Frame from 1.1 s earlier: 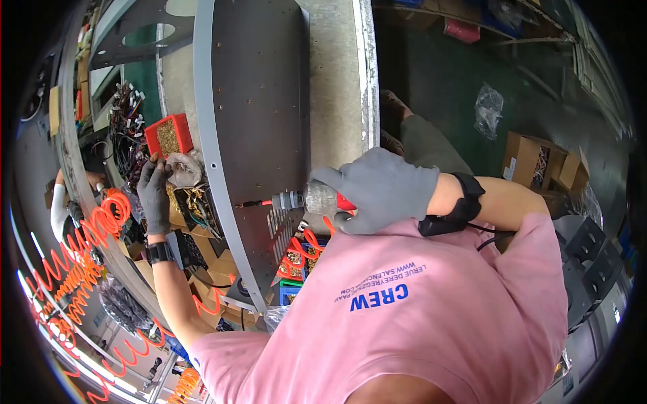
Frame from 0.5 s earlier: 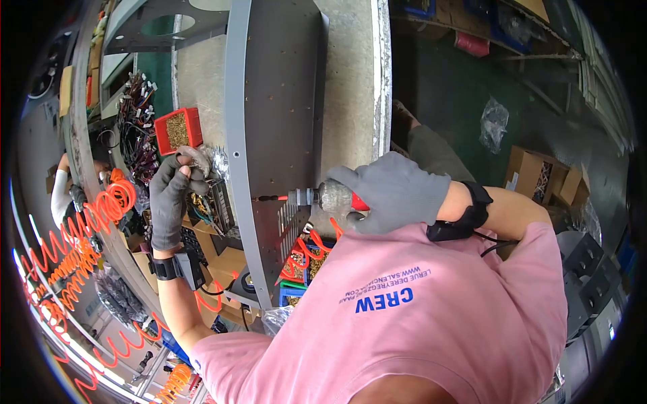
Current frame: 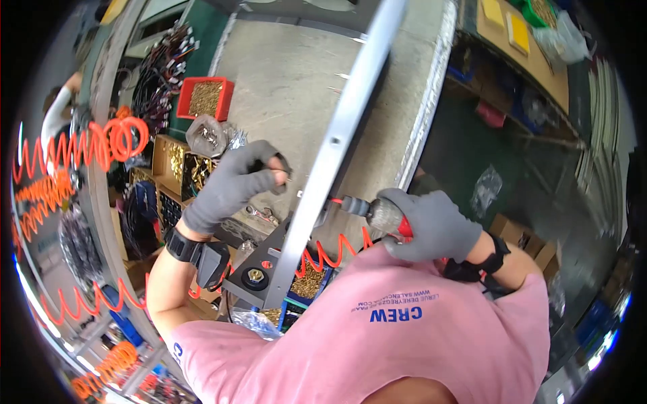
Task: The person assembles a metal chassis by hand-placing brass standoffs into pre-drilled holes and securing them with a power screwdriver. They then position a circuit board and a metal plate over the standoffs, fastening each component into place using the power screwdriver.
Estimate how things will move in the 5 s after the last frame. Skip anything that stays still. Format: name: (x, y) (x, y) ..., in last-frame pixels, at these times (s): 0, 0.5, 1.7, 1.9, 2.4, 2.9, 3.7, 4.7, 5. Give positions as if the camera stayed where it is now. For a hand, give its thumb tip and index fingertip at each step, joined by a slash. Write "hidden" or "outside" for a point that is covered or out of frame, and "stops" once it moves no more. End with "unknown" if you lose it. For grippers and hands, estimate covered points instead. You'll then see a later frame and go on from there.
red and silver power screwdriver: (382, 215) (393, 218) stops
small metal standoff: (282, 171) (298, 187) (298, 177) (298, 176) (302, 187) (308, 191) (307, 187) (309, 189) (301, 185)
left hand: (280, 173)/(277, 164) (284, 184)/(299, 184) (284, 159)/(298, 157) (289, 172)/(305, 171) (295, 181)/(306, 186) (301, 185)/(301, 188) (304, 181)/(305, 188) (305, 183)/(306, 190) (293, 157)/(295, 167)

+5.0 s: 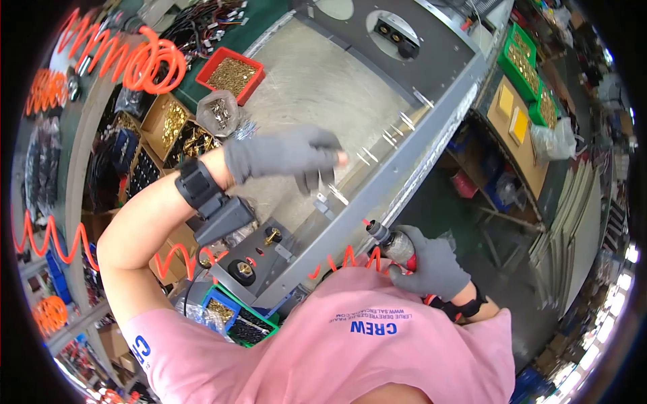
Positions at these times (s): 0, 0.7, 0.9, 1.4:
red and silver power screwdriver: (396, 246) (428, 196) (422, 192) (417, 190)
left hand: (347, 168)/(333, 177) (401, 118)/(389, 130) (391, 122)/(385, 126) (380, 124)/(374, 126)
right hand: (394, 268)/(401, 229) (428, 220)/(433, 189) (424, 217)/(429, 184) (422, 216)/(423, 183)

